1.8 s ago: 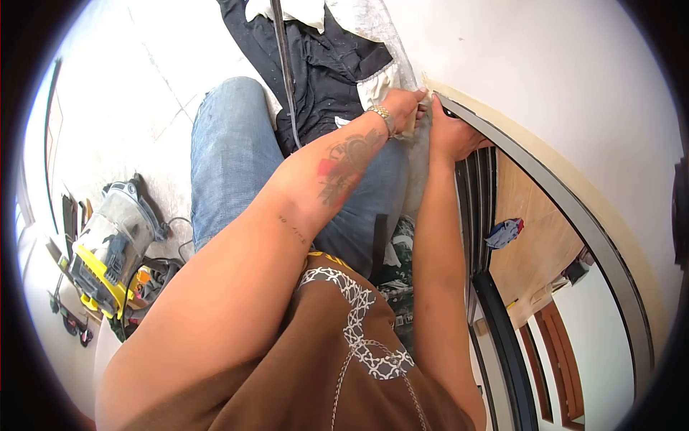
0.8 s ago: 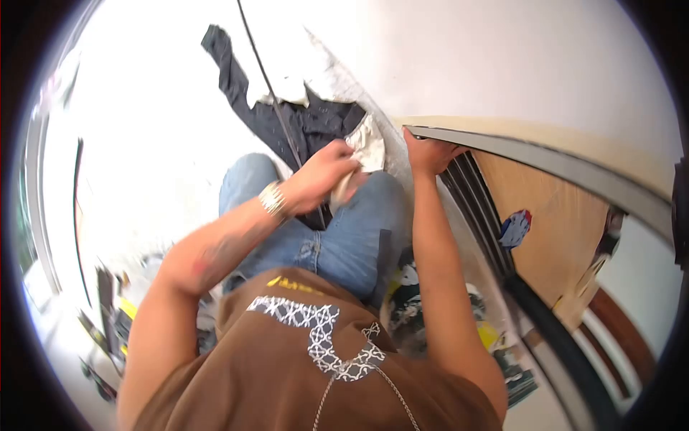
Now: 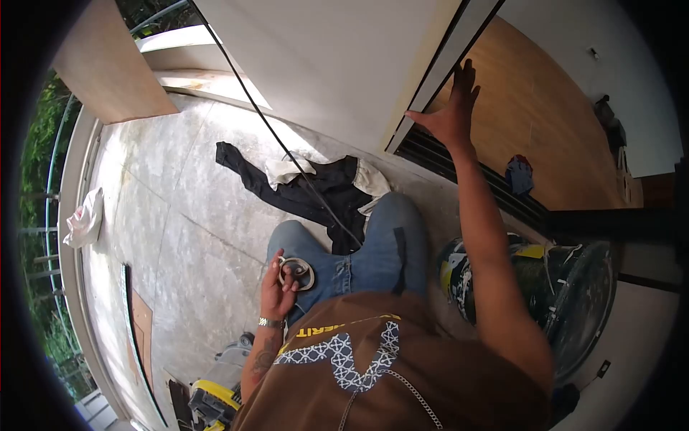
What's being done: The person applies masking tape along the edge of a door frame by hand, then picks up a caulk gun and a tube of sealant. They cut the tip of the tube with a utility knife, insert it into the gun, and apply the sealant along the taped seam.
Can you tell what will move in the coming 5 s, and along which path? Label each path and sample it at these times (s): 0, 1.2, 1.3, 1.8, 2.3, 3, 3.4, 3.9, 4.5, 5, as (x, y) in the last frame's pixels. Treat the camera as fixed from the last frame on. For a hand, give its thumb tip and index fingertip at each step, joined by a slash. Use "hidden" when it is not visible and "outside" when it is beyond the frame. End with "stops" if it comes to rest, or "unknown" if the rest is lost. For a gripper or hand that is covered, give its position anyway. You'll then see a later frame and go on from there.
roll of masking tape: hidden (300, 266) (299, 268) (285, 287) (291, 292) (287, 284) (287, 281) (274, 271) (252, 293) (262, 296)

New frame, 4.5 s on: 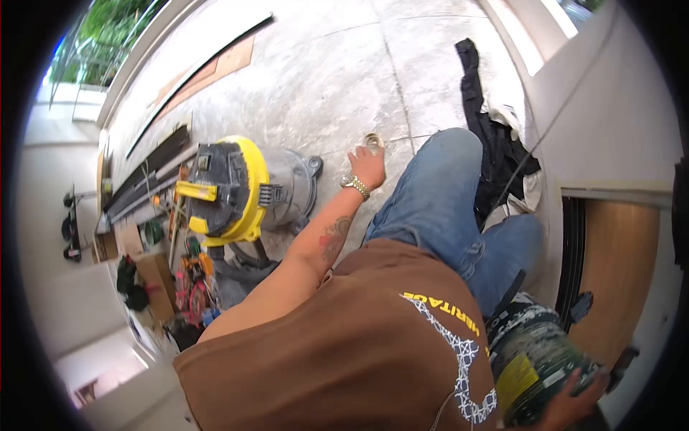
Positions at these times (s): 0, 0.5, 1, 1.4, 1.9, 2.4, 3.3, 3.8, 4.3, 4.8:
blue caulk gun: hidden (318, 363) (318, 363) (317, 365) (318, 375) outside (562, 213) (555, 202) stops
left hand: (378, 162)/(380, 147) (350, 298)/(352, 311) outside (327, 377)/(324, 370) (322, 378)/(316, 368) outside (600, 225)/(593, 226) (586, 205)/(582, 206) (589, 197)/(585, 202) (589, 199)/(585, 203)
right hand: (579, 371)/(607, 375) (562, 369)/(575, 354) (482, 377)/(495, 363) (438, 404)/(465, 366) (426, 410)/(454, 383) (376, 426)/(365, 423) (567, 208)/(555, 206) (557, 196)/(546, 199) stops

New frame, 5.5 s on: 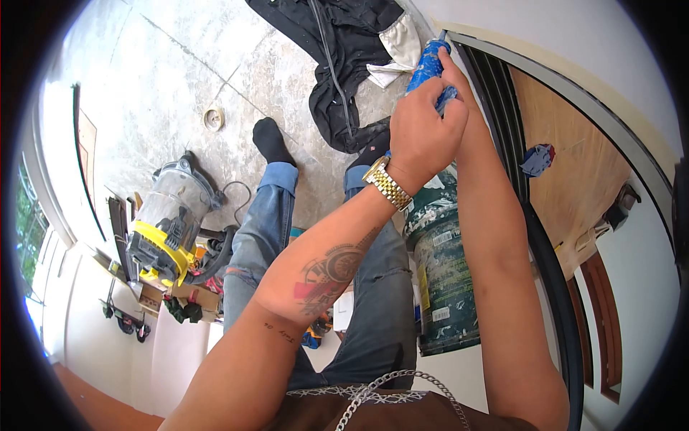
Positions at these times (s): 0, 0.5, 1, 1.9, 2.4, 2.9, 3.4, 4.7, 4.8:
blue caulk gun: (427, 72) (428, 80) (428, 85) (431, 95) (433, 100) (436, 107) (438, 135) (454, 149) (456, 153)
left hand: (453, 102)/(448, 108) (454, 113)/(450, 119) (453, 119)/(447, 130) (462, 140)/(458, 145) (464, 150)/(457, 157) (468, 165)/(460, 171) (475, 185)/(468, 190) (509, 258)/(467, 275) (513, 266)/(469, 282)
right hand: (437, 50)/(420, 64) (440, 53)/(422, 67) (441, 55)/(424, 66) (447, 58)/(429, 68) (450, 61)/(430, 69) (461, 62)/(436, 77) unknown

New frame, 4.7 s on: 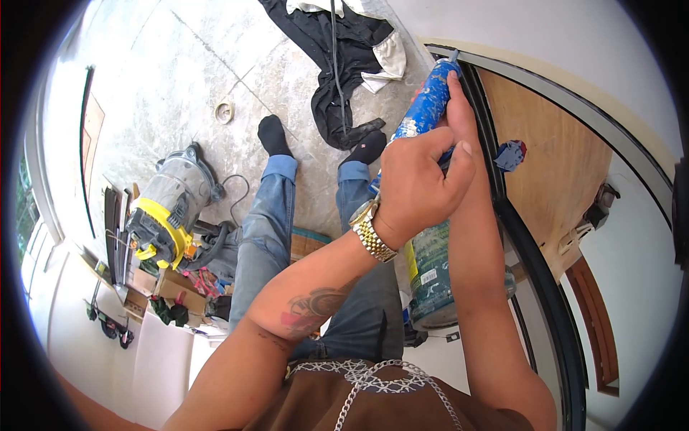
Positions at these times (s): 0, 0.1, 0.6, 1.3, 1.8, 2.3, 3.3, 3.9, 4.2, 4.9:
blue caulk gun: (425, 110) (427, 111) (432, 118) (438, 117) (446, 121) (454, 130) (472, 161) (481, 175) (487, 173) (522, 168)
left hand: (464, 148)/(440, 171) (467, 149)/(442, 172) (473, 167)/(455, 173) (477, 174)/(470, 160) (489, 187)/(480, 174) (502, 205)/(492, 193) (527, 262)/(517, 245) (545, 300)/(538, 283) (536, 311)/(524, 294) (563, 336)/(549, 284)
right hand: (454, 73)/(428, 86) (455, 73)/(428, 85) (461, 76)/(434, 88) (460, 81)/(438, 89) (472, 82)/(445, 100) (480, 85)/(450, 105) (509, 102)/(473, 126) (521, 110)/(476, 121) (520, 109)/(483, 120) (511, 111)/(485, 99)

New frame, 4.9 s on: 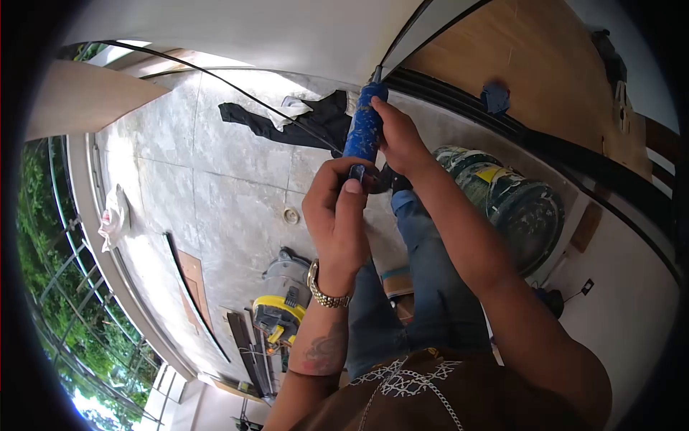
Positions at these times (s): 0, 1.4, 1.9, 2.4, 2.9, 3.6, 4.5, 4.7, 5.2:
blue caulk gun: (364, 131) (368, 147) (371, 155) (375, 164) (381, 175) (386, 184) (381, 233) (375, 299) (398, 340)
left hand: (351, 178)/(366, 166) (318, 206)/(364, 204) (313, 224)/(364, 222) (313, 256)/(366, 248) (309, 293)/(371, 278) (322, 317)/(375, 298) (394, 385)/(382, 317) (426, 387)/(397, 347) (417, 388)/(404, 381)
right hand: (376, 100)/(365, 108) (386, 102)/(367, 111) (386, 104)/(370, 109) (391, 106)/(373, 114) (395, 107)/(375, 113) (398, 106)/(375, 115) (399, 139)/(376, 141) (363, 218)/(370, 216) (373, 289)/(381, 295)

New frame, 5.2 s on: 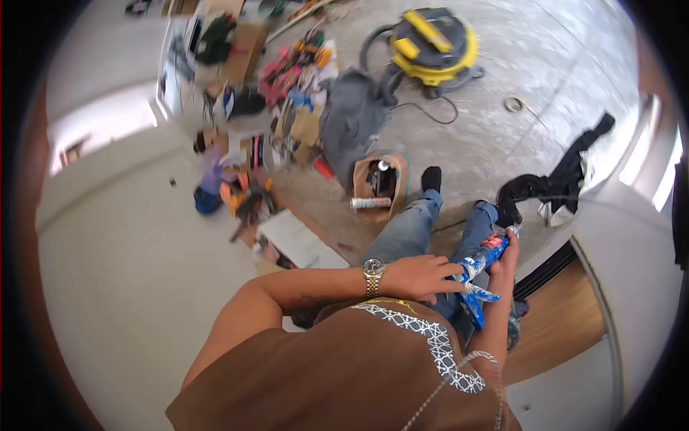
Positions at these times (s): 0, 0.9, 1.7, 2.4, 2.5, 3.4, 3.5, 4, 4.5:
blue caulk gun: (479, 262) (419, 239) (247, 263) (204, 224) (200, 216) (203, 241) (223, 271) (247, 323) (265, 295)
dark sealant tube with white end: hidden hidden hidden hidden hidden (205, 173) (210, 171) (234, 164) (174, 186)
left hand: (438, 302)/(462, 291) (388, 282)/(375, 264) (243, 289)/(239, 287) (200, 242)/(201, 243) (199, 238)/(202, 240) (206, 177)/(207, 176) (222, 170)/(224, 170) (238, 167)/(235, 164) (173, 192)/(169, 187)
right hand: (509, 227)/(501, 233) (445, 178)/(441, 195) (248, 221)/(252, 230) (204, 189)/(208, 196) (199, 184)/(203, 191) (175, 237)/(180, 240) (190, 266)/(199, 274) (221, 327)/(229, 332) (250, 309)/(254, 308)

